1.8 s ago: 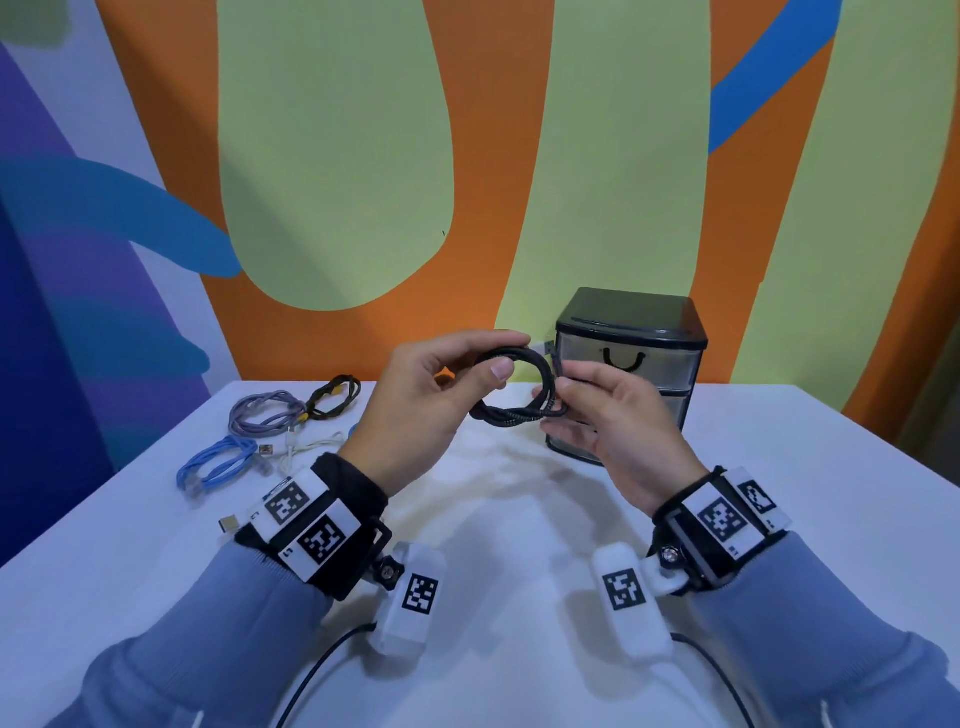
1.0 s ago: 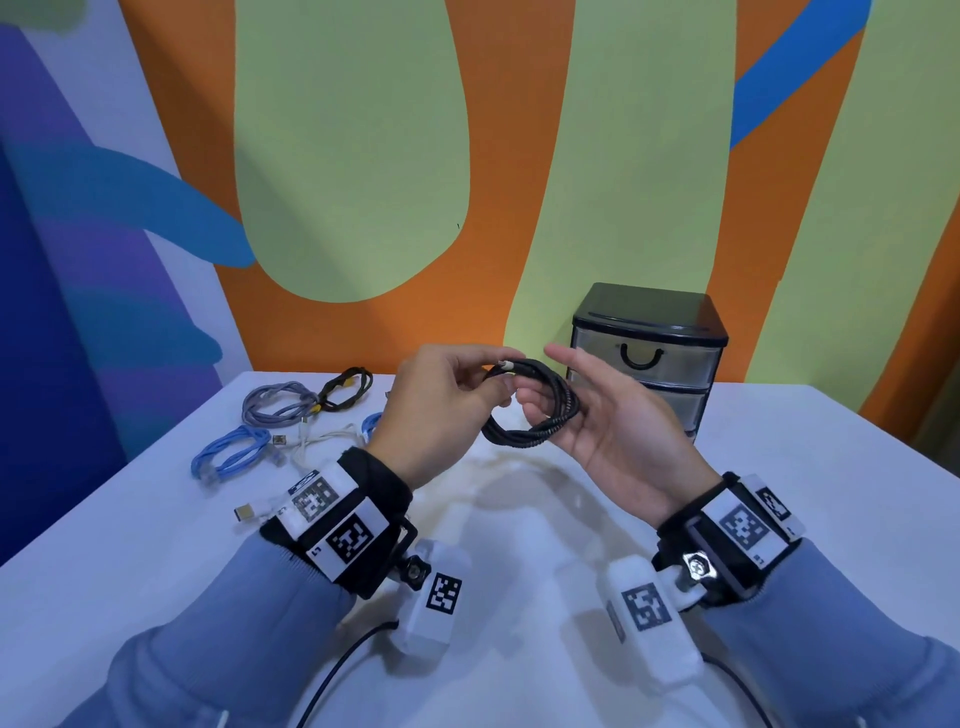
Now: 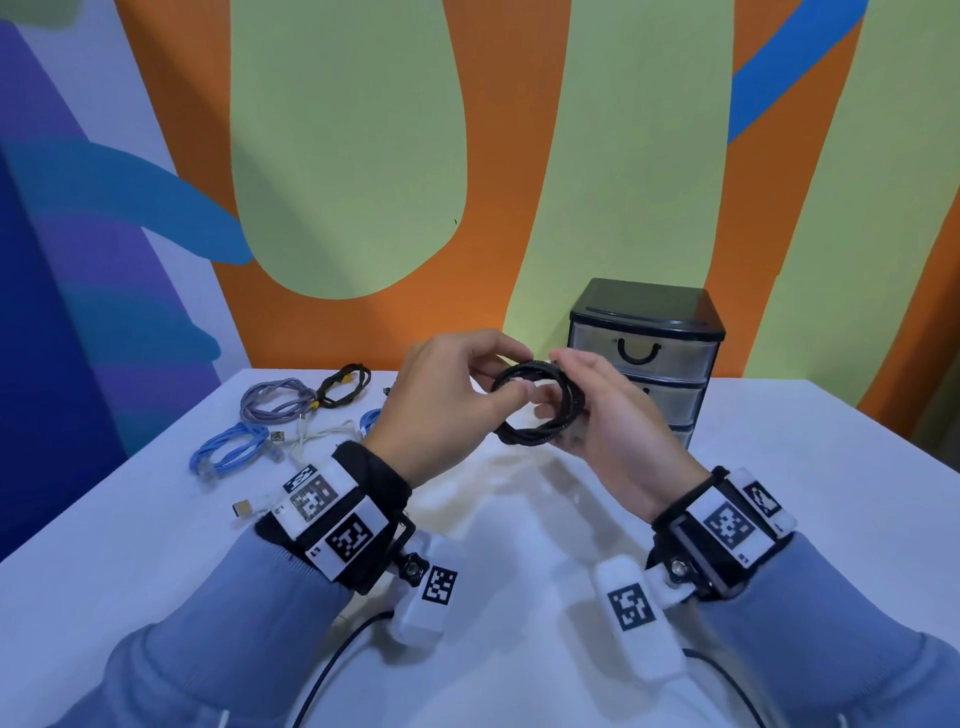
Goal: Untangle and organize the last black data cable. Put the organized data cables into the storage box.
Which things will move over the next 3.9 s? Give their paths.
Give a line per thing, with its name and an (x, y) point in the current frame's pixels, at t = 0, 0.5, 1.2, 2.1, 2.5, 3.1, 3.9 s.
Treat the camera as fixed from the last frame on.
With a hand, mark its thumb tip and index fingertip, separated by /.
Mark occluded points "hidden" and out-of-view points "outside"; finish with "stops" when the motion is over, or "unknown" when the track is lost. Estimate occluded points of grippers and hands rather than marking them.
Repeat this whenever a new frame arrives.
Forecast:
black braided cable coil: (537, 402) (481, 465) hidden hidden hidden (470, 462) hidden
clear drawer with black handle: (642, 354) (642, 354) (600, 346) (607, 383) stops
left hand: (528, 382)/(530, 366) (482, 435)/(479, 433) (574, 421)/(601, 343) (586, 431)/(602, 393) (603, 451)/(607, 400) unknown
right hand: (561, 358)/(544, 361) (651, 295)/(635, 305) (637, 314)/(615, 308) (659, 310)/(630, 310) (658, 311)/(631, 311) unknown

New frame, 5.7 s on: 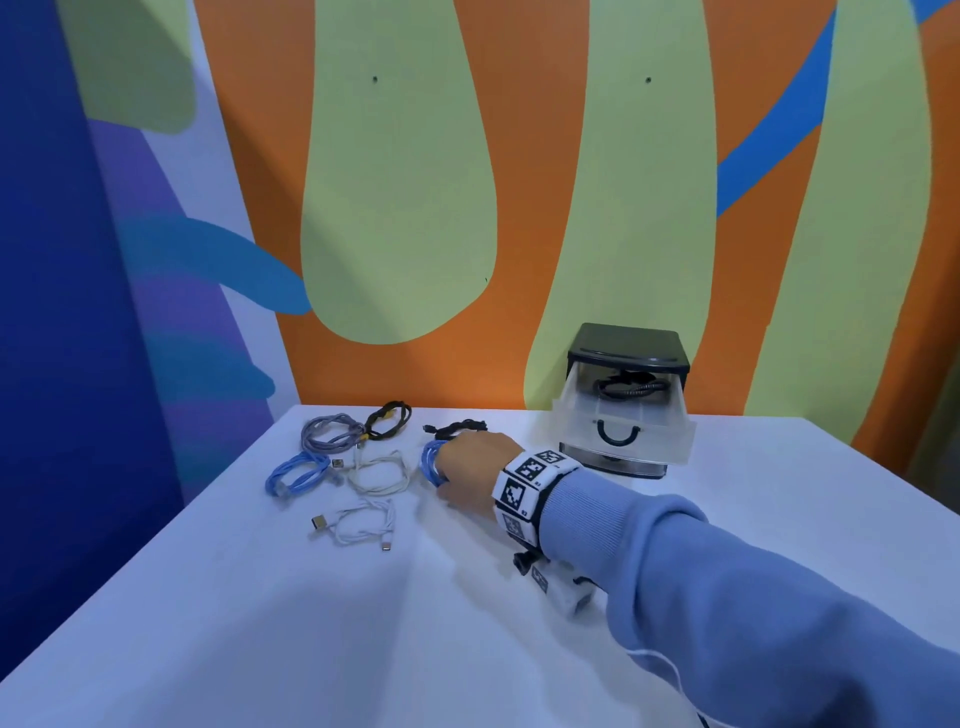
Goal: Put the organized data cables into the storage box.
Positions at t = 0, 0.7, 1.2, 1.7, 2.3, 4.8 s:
clear drawer with black handle: (621, 422) (621, 422) (621, 422) (621, 422) (646, 416) hidden

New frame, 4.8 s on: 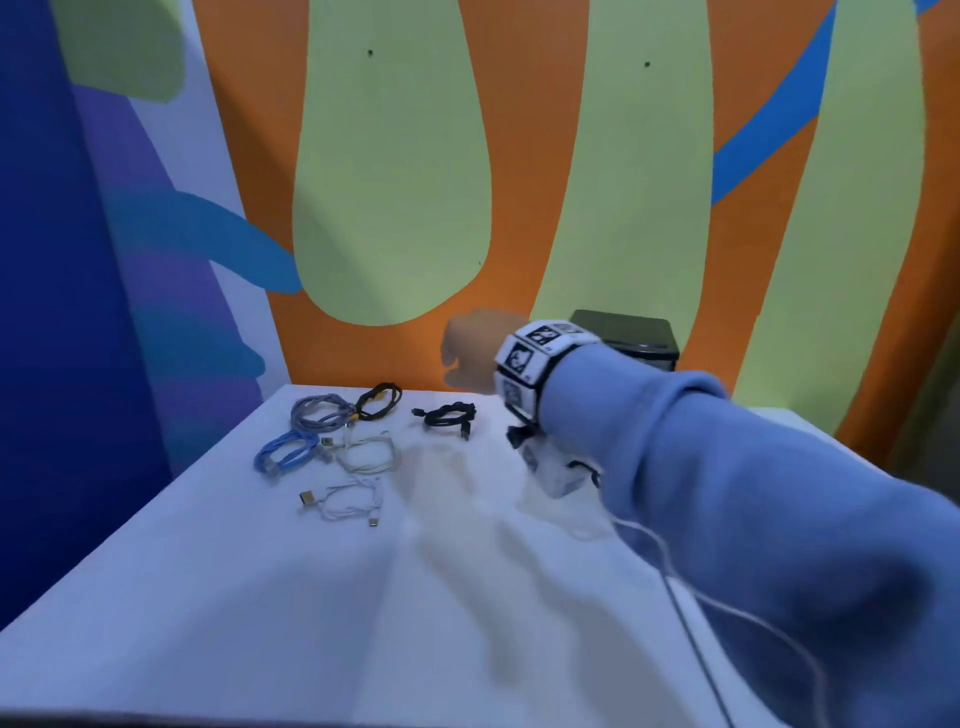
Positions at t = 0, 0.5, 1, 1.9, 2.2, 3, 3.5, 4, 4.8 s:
small black cable bundle: (447, 414) hidden hidden hidden hidden (614, 411) stops
black cable with yellow plugs: (378, 401) (378, 401) (378, 401) (378, 401) (378, 401) hidden hidden (612, 450) (612, 450)

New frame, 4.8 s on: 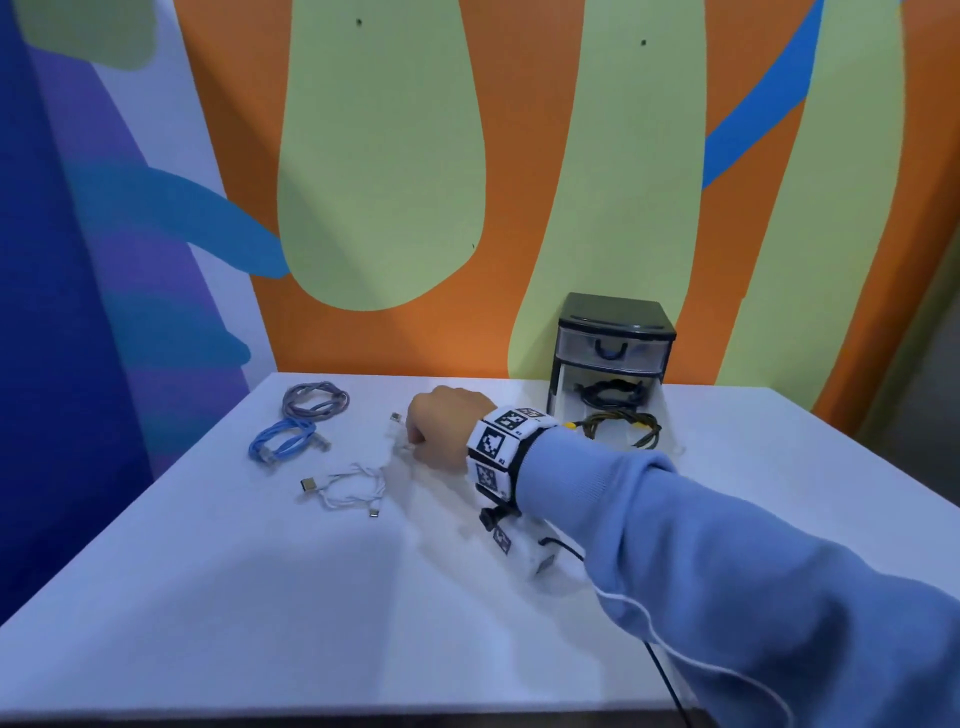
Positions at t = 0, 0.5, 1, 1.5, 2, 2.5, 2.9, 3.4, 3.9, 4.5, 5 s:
black cable with yellow plugs: (619, 429) (619, 429) (619, 429) (639, 430) (634, 388) hidden hidden hidden hidden hidden hidden
clear drawer with black handle: (618, 432) (618, 432) (618, 432) (625, 429) (624, 404) (603, 385) stops
clear drawer with black handle: hidden hidden hidden hidden (638, 429) (627, 420) (610, 423) (621, 474) (609, 468) stops

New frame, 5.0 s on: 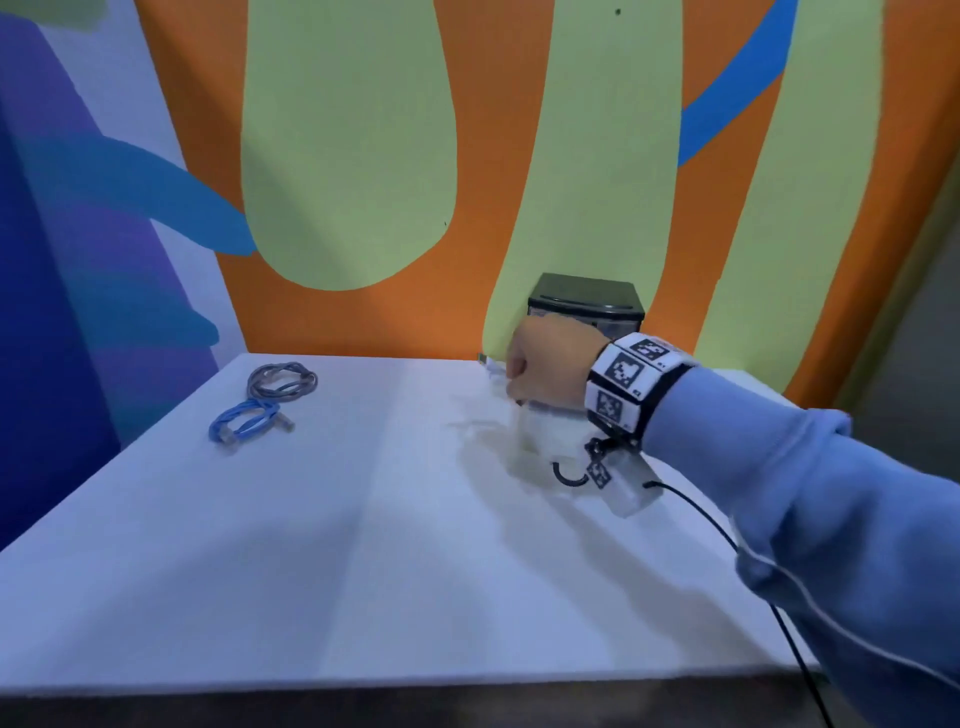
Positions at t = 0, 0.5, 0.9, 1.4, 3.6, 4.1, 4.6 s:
blue cable with clear plugs: (245, 420) (245, 420) (245, 420) hidden hidden (585, 446) (585, 446)
gray cable coil: (282, 381) (282, 381) (282, 381) (282, 381) hidden hidden (569, 421)

